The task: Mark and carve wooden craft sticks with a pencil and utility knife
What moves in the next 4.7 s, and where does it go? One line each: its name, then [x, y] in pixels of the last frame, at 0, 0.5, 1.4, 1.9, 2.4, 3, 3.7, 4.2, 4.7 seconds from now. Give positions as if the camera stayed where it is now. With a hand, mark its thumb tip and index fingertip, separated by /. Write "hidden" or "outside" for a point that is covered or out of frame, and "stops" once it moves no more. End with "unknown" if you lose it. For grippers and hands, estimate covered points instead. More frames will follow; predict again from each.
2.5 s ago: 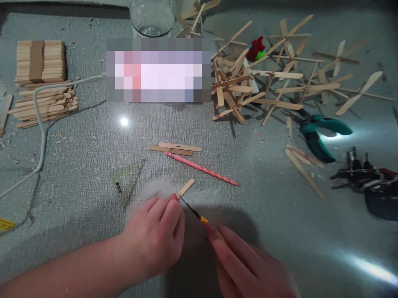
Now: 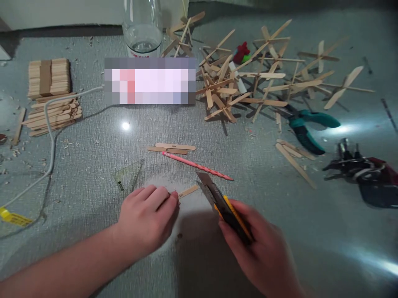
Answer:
yellow and black utility knife: [226, 209] [226, 209] [232, 211] [229, 211] [234, 214] [235, 196] [255, 235] [276, 275] hidden
pencil-marked wooden craft stick: [185, 194] [183, 195] [180, 207] [176, 212] [178, 211] [184, 220] [184, 215] [185, 211] [185, 208]
left hand: [174, 202]/[175, 200] [168, 188]/[166, 181] [155, 174]/[156, 176] [39, 172]/[57, 167] [163, 206]/[161, 205] [169, 201]/[173, 202] [175, 208]/[174, 209] [181, 219]/[175, 219] [182, 217]/[177, 217]
right hand: [221, 218]/[221, 208] [221, 220]/[219, 206] [225, 225]/[219, 200] [221, 228]/[214, 198] [229, 234]/[222, 200] [231, 209]/[229, 189] unknown

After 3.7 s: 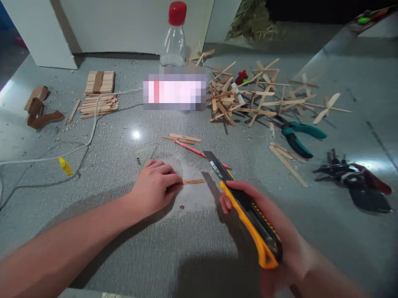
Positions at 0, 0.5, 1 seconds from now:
yellow and black utility knife: [244, 196] [256, 217] hidden
left hand: [181, 184]/[180, 186] [186, 191]/[180, 193] [187, 188]/[182, 190]

